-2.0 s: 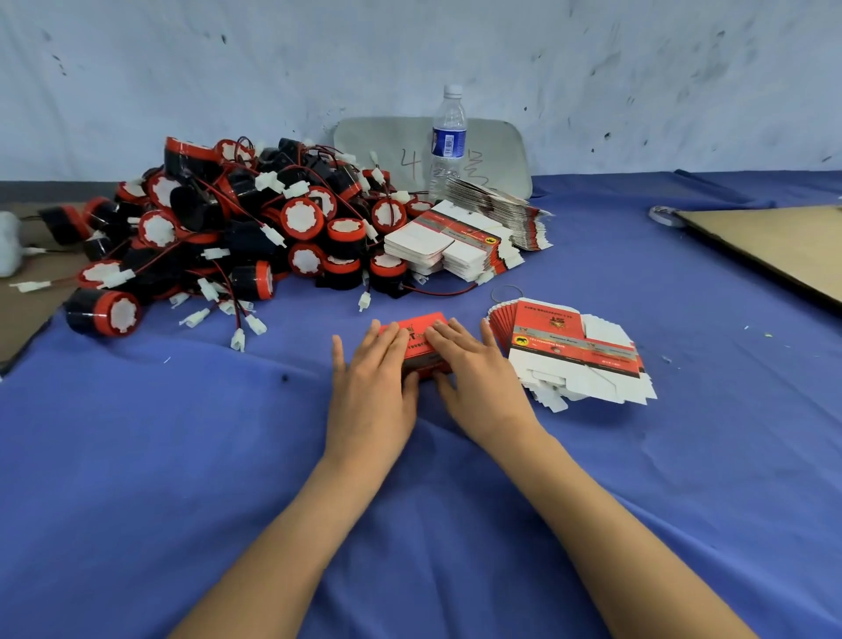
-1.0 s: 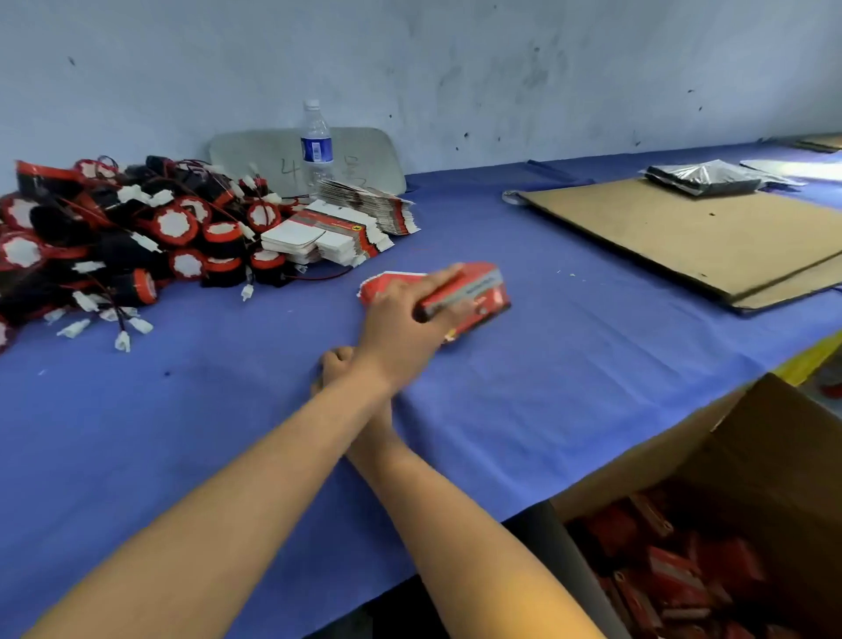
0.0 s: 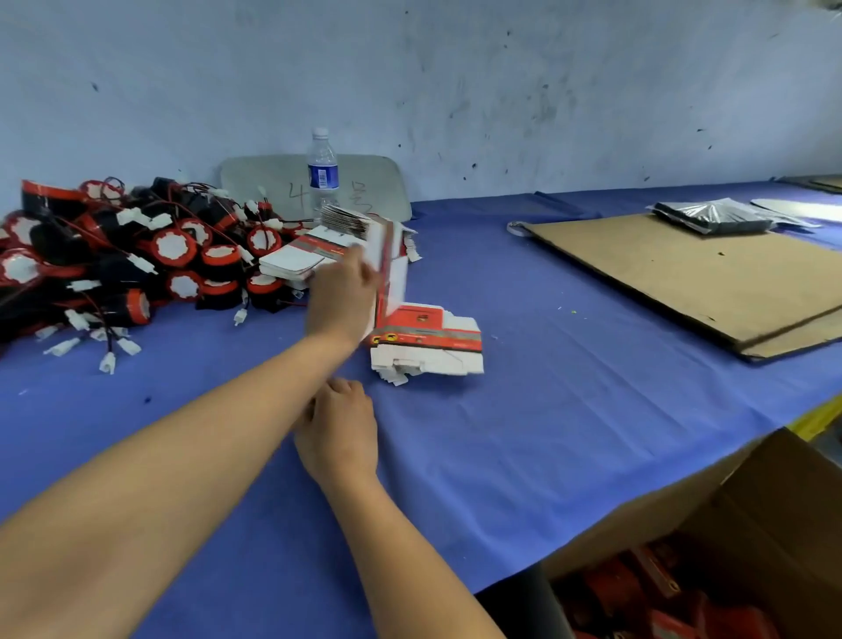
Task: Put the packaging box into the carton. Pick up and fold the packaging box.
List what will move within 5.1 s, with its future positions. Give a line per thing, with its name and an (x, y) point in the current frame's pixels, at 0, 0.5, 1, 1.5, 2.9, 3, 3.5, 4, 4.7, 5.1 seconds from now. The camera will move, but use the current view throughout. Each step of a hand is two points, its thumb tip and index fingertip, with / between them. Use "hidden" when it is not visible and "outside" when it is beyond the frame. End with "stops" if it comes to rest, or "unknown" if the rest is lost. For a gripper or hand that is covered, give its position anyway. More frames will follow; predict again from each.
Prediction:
red and white packaging box: (379, 274) (284, 326) (277, 323) (278, 328) (252, 307) (252, 308) (239, 340) (231, 324) (235, 336) (246, 329)
left hand: (357, 267)/(362, 271) (243, 347)/(257, 336) (242, 340)/(265, 340) (310, 371)/(303, 342) (240, 329)/(211, 304) (240, 331)/(207, 304) (187, 331)/(215, 311) (224, 332)/(193, 292) (214, 328)/(254, 341) (190, 305)/(232, 297)
right hand: (328, 410)/(324, 411) (273, 302)/(278, 303) (302, 324)/(290, 320) (281, 337)/(265, 334) (278, 310)/(286, 303) (283, 308)/(281, 303) (307, 360)/(264, 285) (250, 387)/(260, 281) (262, 322)/(269, 280) (282, 297)/(275, 270)

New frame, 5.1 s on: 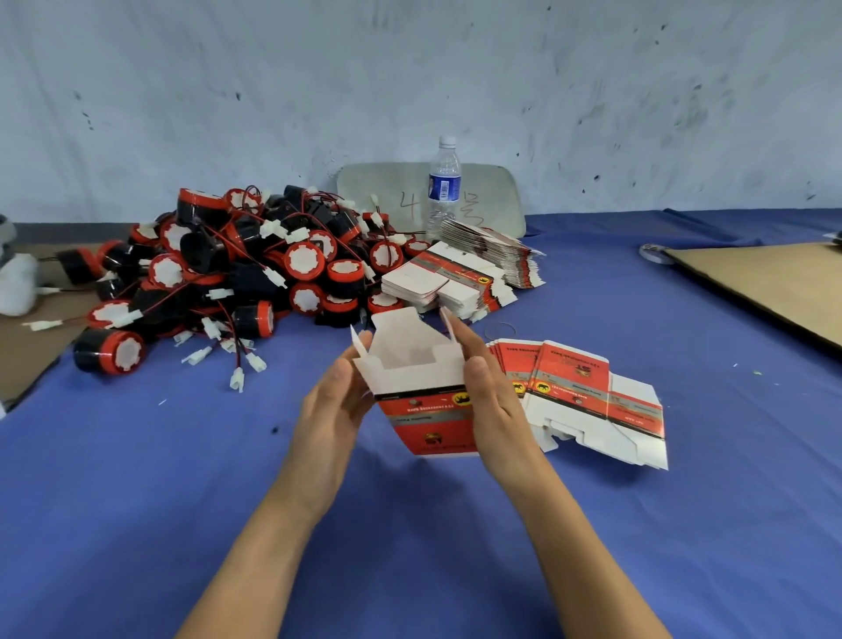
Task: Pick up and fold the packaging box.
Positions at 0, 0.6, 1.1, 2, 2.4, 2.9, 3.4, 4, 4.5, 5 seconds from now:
red and white packaging box: (421, 393) (414, 395) (398, 396) (410, 400) (401, 414) (412, 395) (431, 400) (432, 410) (429, 414) (412, 400)
left hand: (349, 347)/(378, 332) (383, 383)/(394, 354) (356, 367)/(362, 318) (407, 387)/(411, 387) (380, 379)/(369, 343) (407, 373)/(398, 342) (403, 384)/(400, 342) (408, 375)/(397, 345) (413, 395)/(406, 347) (388, 379)/(407, 359)
right hand: (462, 354)/(439, 310) (447, 366)/(435, 322) (416, 374)/(393, 367) (448, 349)/(446, 403) (398, 410)/(393, 357) (403, 396)/(419, 331) (429, 397)/(434, 351) (434, 404)/(432, 358) (432, 408)/(415, 359) (425, 397)/(417, 338)

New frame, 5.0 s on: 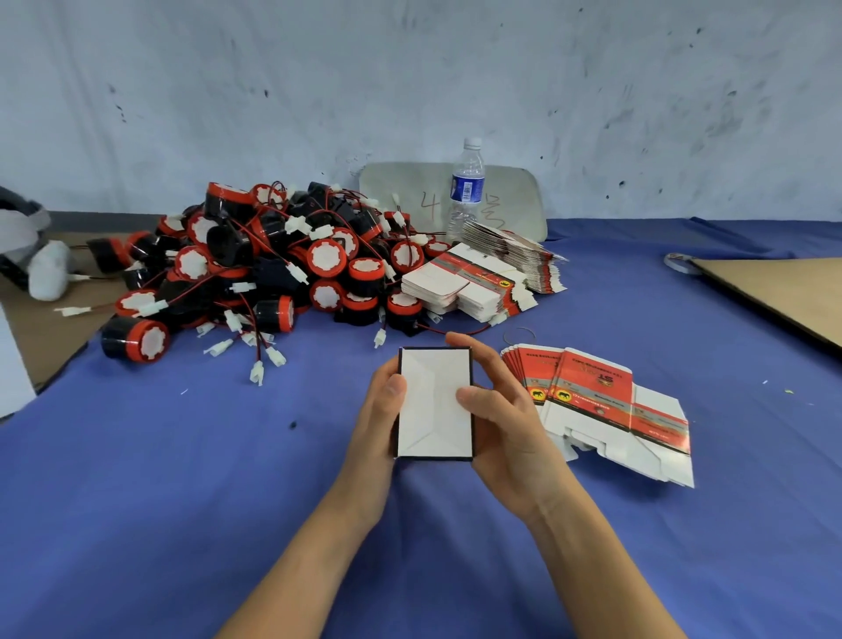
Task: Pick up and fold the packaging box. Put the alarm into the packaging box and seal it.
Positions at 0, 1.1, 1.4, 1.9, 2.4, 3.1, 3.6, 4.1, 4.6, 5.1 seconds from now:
red and white packaging box: (434, 403) (452, 401) (450, 403) (453, 413) (453, 413) (436, 407) stops
red and black wired alarm: (274, 314) (271, 311) (254, 283) (429, 373) (432, 388) (427, 418) (432, 406) stops
left hand: (412, 380)/(428, 361) (287, 308)/(289, 303) (238, 297)/(256, 273) (424, 368)/(431, 347) (452, 397)/(426, 351) (437, 399)/(435, 398) (431, 408)/(448, 398) (426, 410)/(430, 337) (427, 405)/(409, 338) (433, 400)/(421, 341)
right hand: (449, 401)/(442, 340) (437, 402)/(422, 390) (452, 391)/(427, 371) (546, 347)/(586, 297) (547, 356)/(653, 309) (499, 361)/(485, 347) (474, 377)/(480, 395) (474, 404)/(461, 403) (481, 383)/(469, 381) (460, 413)/(462, 420)

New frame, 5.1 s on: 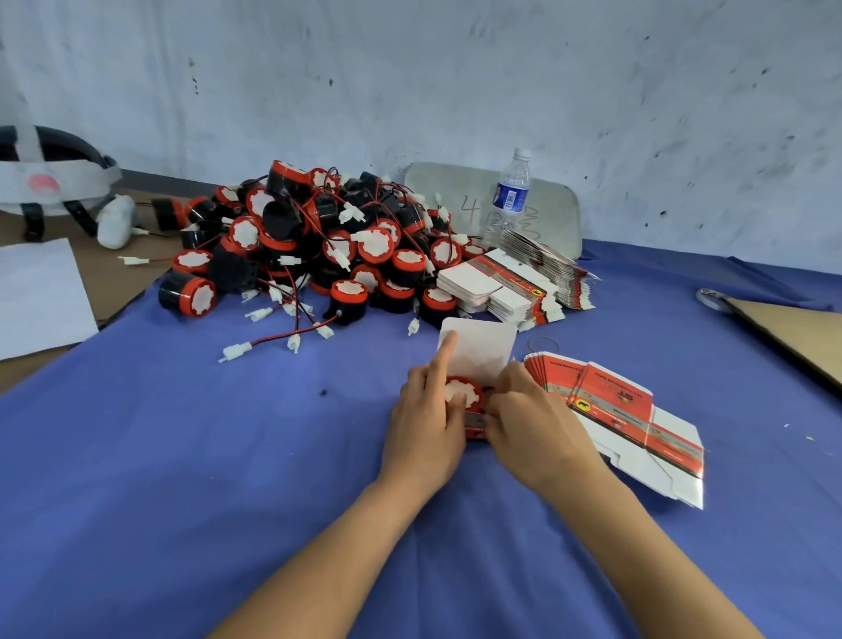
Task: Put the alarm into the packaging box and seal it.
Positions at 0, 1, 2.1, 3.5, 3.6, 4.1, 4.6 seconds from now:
red and white packaging box: (471, 393) (478, 393) (486, 401) (482, 424) (482, 424) (481, 427) (487, 435)
left hand: (458, 388)/(459, 329) (463, 388)/(455, 327) (458, 393)/(480, 379) (447, 375)/(470, 382) (460, 384)/(477, 381) (456, 393)/(487, 392) (458, 391)/(487, 392)
right hand: (484, 404)/(483, 412) (508, 416)/(492, 394) (496, 399)/(488, 391) (474, 424)/(473, 402) (474, 423)/(471, 399) (475, 438)/(466, 407) (512, 441)/(486, 412)

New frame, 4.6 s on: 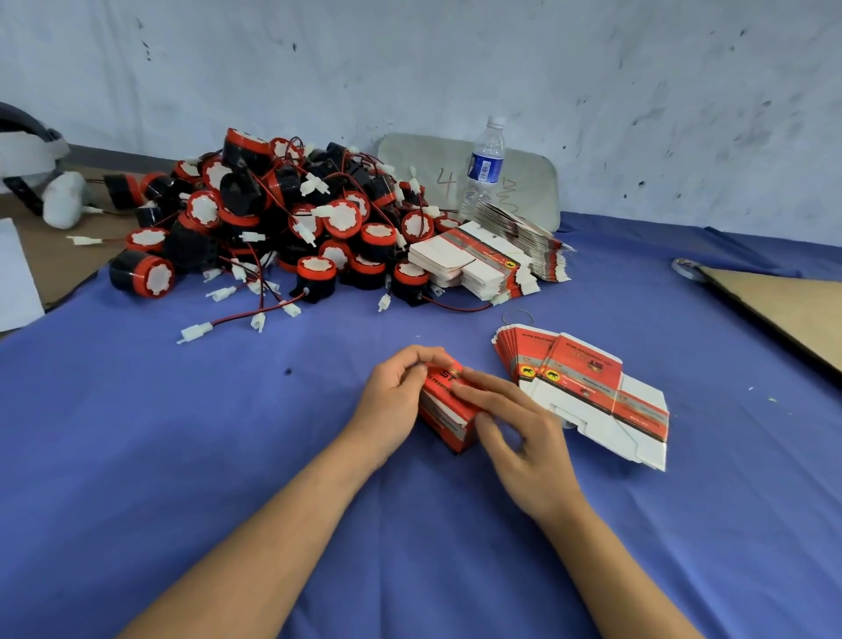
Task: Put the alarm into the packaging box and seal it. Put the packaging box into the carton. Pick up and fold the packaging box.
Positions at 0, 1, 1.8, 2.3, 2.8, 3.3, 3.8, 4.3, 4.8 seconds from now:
red and white packaging box: (450, 407) (451, 401) (474, 398) hidden hidden hidden hidden hidden hidden
red and white packaging box: (603, 398) (603, 398) (603, 398) (603, 398) (603, 398) (595, 402) (694, 334) (487, 343) (461, 338)
left hand: (425, 365)/(454, 365) (436, 377)/(466, 376) (469, 384)/(473, 348) (448, 372)/(477, 383) (461, 379)/(476, 384) (456, 380)/(480, 390) (463, 372)/(479, 381) (431, 343)/(430, 302) (448, 352)/(404, 283)
right hand: (478, 412)/(452, 384) (451, 419)/(446, 411) (483, 401)/(507, 370) unknown

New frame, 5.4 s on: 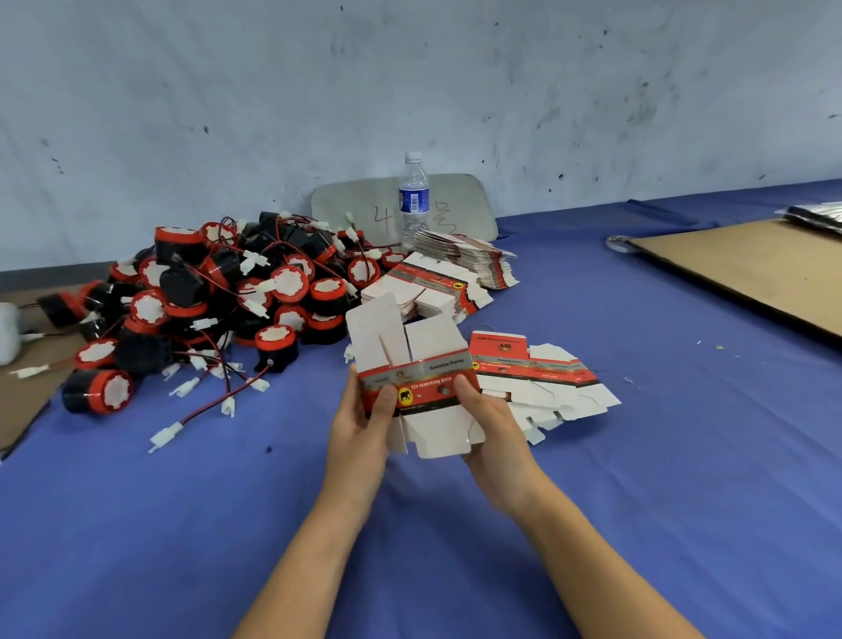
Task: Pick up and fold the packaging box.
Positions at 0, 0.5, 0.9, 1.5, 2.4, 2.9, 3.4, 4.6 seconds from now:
red and white packaging box: (416, 382) (416, 405) (390, 408) (408, 388) (418, 384) (424, 391) (416, 406) (432, 416)
left hand: (391, 387)/(364, 347) (384, 380)/(375, 337) (325, 364)/(396, 373) (341, 363)/(402, 376) (397, 393)/(389, 358) (404, 401)/(400, 370) (382, 402)/(398, 368) (411, 407)/(407, 342)
right hand: (444, 385)/(414, 382) (461, 399)/(433, 341) (421, 413)/(413, 364) (443, 402)/(433, 362) (449, 375)/(439, 334) (456, 376)/(438, 362) (448, 391)/(432, 342) (441, 389)/(430, 393)

